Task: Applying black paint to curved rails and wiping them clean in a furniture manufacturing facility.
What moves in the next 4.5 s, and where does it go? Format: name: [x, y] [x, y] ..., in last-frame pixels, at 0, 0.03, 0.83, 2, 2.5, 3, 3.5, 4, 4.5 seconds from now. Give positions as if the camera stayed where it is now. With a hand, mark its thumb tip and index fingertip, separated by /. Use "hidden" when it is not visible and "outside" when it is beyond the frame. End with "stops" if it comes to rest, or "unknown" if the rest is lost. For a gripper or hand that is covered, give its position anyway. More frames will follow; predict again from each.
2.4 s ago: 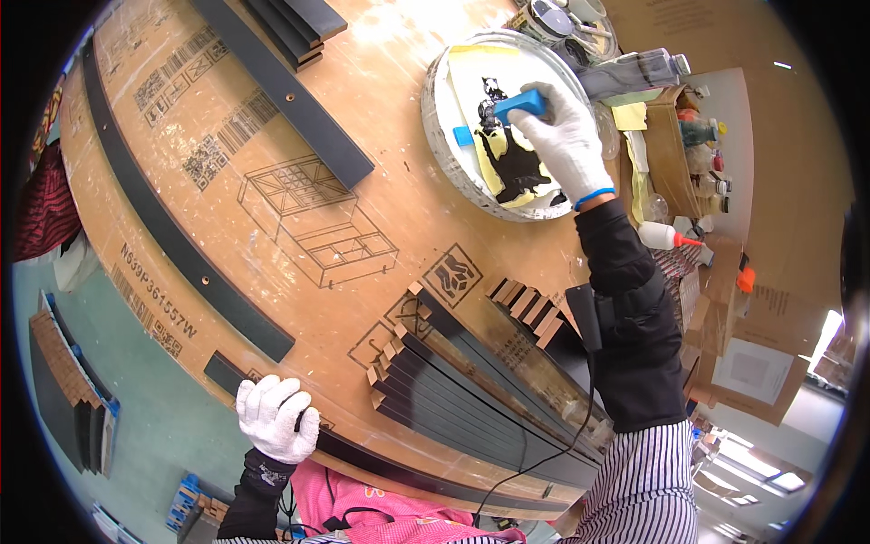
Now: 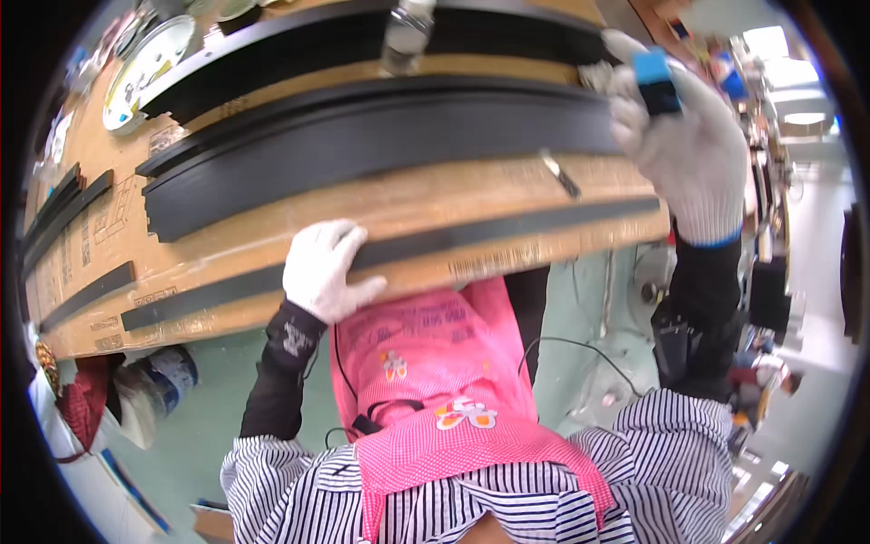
blue sponge block: [655, 82] [675, 140] [588, 316] [647, 207] [647, 207] [646, 207] [659, 212] [652, 231] [646, 258]
long black rail: [401, 248] [403, 244] [432, 212] [487, 233] [486, 234] [487, 234] [488, 234] [490, 233] [455, 241]
left hand: [373, 281]/[362, 234] [376, 274]/[367, 230] [311, 266]/[307, 236] [424, 269]/[395, 238] [425, 272]/[393, 238] unknown
right hand: [687, 65]/[616, 46] [701, 129]/[644, 101] [596, 317]/[590, 307] [644, 210]/[663, 190] [642, 210]/[661, 190] [639, 212]/[657, 191] [659, 214]/[673, 200] [650, 232]/[664, 220] [651, 263]/[655, 243]

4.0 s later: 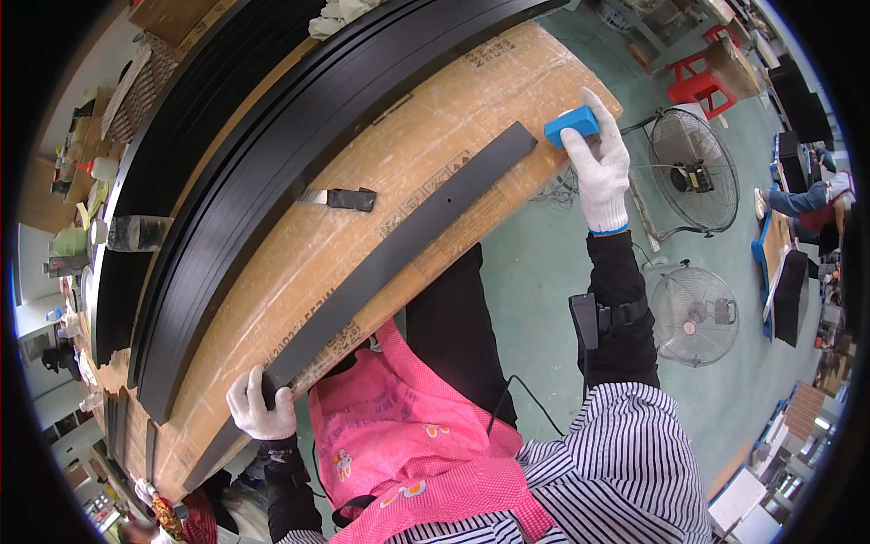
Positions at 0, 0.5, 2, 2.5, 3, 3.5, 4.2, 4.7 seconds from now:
blue sponge block: [571, 125] [565, 191] [202, 440] [211, 447] [211, 447] [183, 430] [225, 438] [220, 443]
long black rail: [362, 286] [290, 349] [277, 407] [248, 382] [244, 379] [264, 370] [281, 387] [284, 389]
left hand: [283, 384]/[257, 368] [293, 364]/[266, 351] [236, 393]/[223, 359] [269, 391]/[252, 359] [271, 397]/[251, 366] [272, 391]/[250, 360] [282, 385]/[257, 359] [282, 385]/[255, 360]
right hand: [565, 132]/[581, 94] [572, 200]/[571, 152] [212, 444]/[186, 433] [218, 445]/[202, 447] [217, 444]/[201, 448] [193, 434]/[172, 425] [230, 436]/[215, 437] [225, 443]/[210, 440]

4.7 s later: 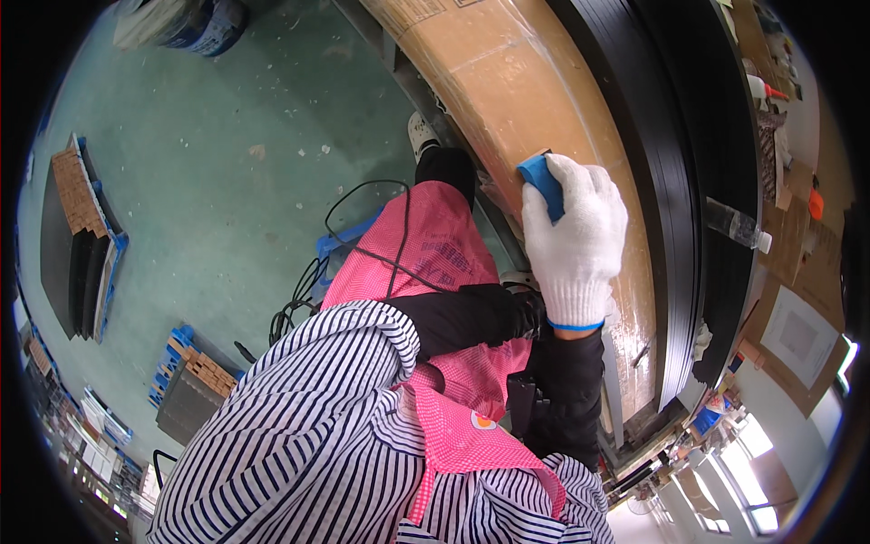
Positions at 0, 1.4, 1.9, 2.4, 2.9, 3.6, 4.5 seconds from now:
blue sponge block: [541, 182] [537, 193] [528, 193] [626, 278] [567, 356] [555, 359] [549, 348]
long black rail: [608, 354] [609, 357] [606, 351] [577, 280] [594, 313] [596, 277] [601, 316]
left hand: [604, 343]/[621, 318] [603, 348]/[621, 324] [603, 348]/[621, 326] [604, 342]/[623, 321] [578, 303]/[597, 285] [579, 265]/[600, 255] [581, 241]/[607, 250]
right hand: [537, 191]/[553, 166] [539, 204]/[543, 177] [535, 208]/[536, 184] [616, 279]/[641, 264] [546, 359]/[578, 345] [545, 360]/[569, 350] [548, 348]/[555, 334]

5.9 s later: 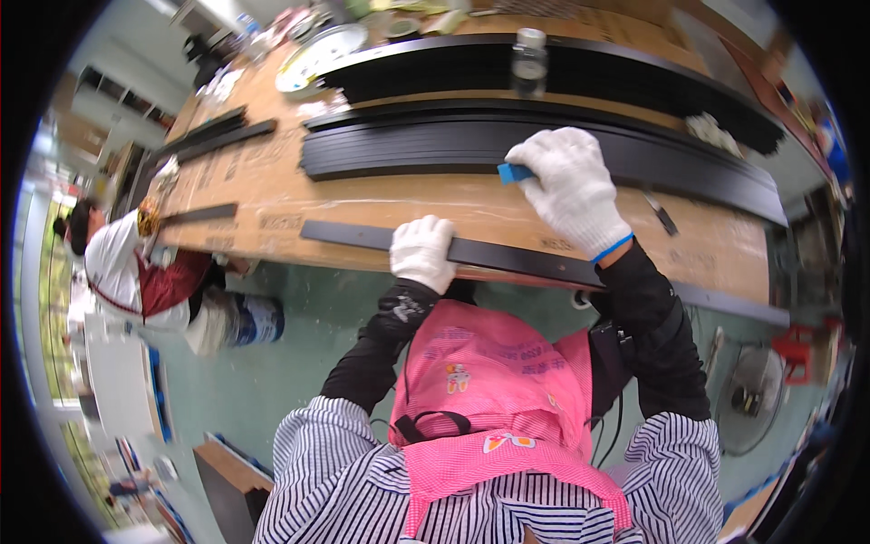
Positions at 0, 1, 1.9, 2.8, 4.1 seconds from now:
blue sponge block: [514, 173] [291, 201] stops
long black rail: [523, 261] [561, 267] [504, 321] [501, 277] [510, 278]
scraper blade with black taped handle: [661, 214] [661, 214] [714, 279] [648, 262] [554, 278]
left hand: [451, 252]/[451, 236] [509, 246]/[501, 234] [388, 313]/[392, 298] [399, 297]/[397, 276] [415, 296]/[407, 282]
right hand: [526, 176]/[517, 164] [342, 222]/[319, 210] [706, 288]/[704, 279] [647, 262]/[650, 253] [556, 291]/[555, 276]

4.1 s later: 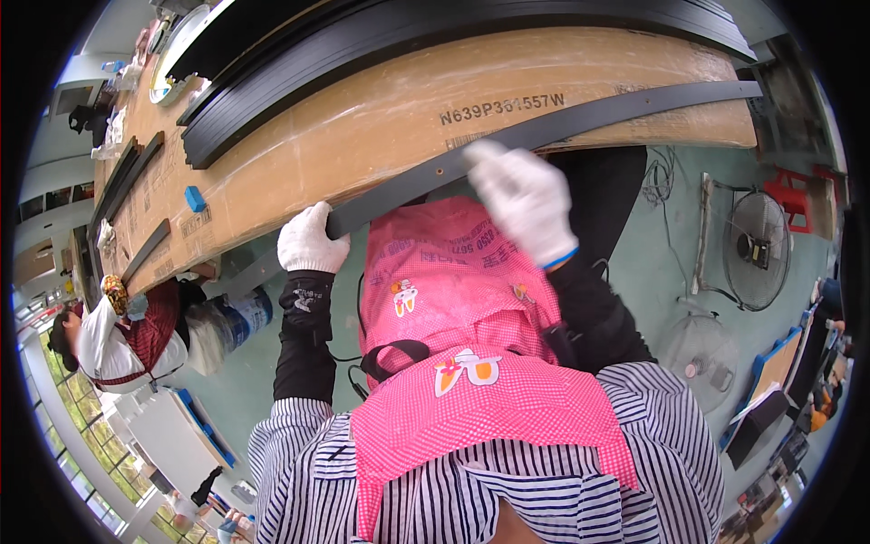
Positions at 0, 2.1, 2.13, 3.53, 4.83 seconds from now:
long black rail: [438, 171] [436, 173] [438, 171] [452, 189] [432, 150]
scraper blade with black taped handle: [469, 156] [482, 145] [517, 131] [676, 43] outside
row of black rails: [374, 37] [374, 37] [374, 37] [374, 37] [428, 44]
left hand: [343, 230]/[328, 219] [335, 231]/[321, 224] [335, 231]/[321, 223] [325, 274]/[312, 251] [387, 192]/[315, 114]
right hand: [480, 171]/[473, 154] [488, 162]/[483, 148] [524, 144]/[521, 131] [671, 51]/[670, 57] outside

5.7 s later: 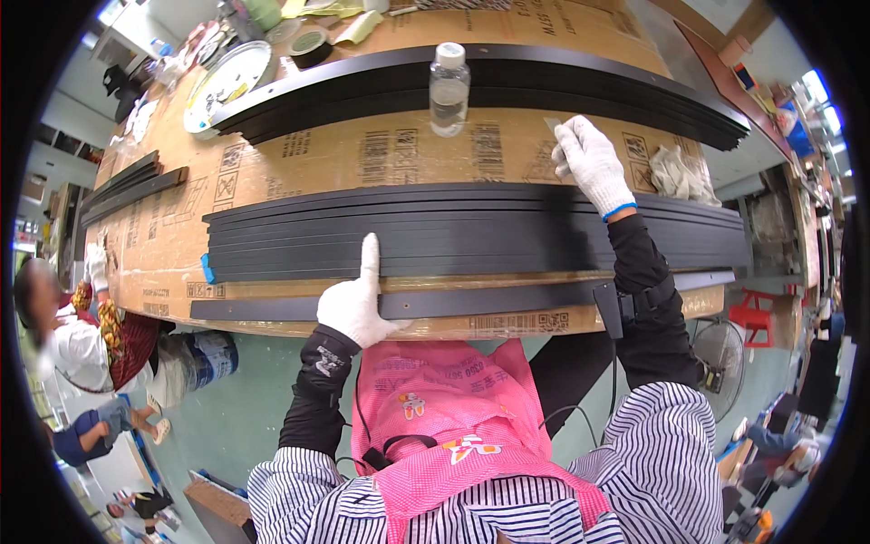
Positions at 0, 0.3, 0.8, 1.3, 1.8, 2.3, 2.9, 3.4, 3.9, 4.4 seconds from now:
long black rail: [435, 302] [441, 319] [430, 342] [493, 210] [474, 52] [502, 99] [494, 123] [466, 118] [470, 100] [495, 88]
scraper blade with black taped handle: [555, 128] [432, 60] [489, 105] [821, 183] [611, 294] [603, 292] [619, 247] [592, 150] [587, 133] [571, 119]
clear plastic bottle with white cap: [449, 91] [454, 96] [511, 146] [526, 140] stops
left hand: [406, 318]/[364, 232] [410, 335]/[408, 266] [399, 359]/[398, 316] [408, 250]/[406, 180] [432, 81]/[418, 45] [467, 118]/[452, 88] [464, 141]/[455, 113] [426, 117]/[417, 115] [436, 91]/[432, 92] [427, 85]/[423, 82]
right hand: [555, 131]/[557, 145] [438, 64]/[449, 58] [492, 106]/[504, 100] unknown

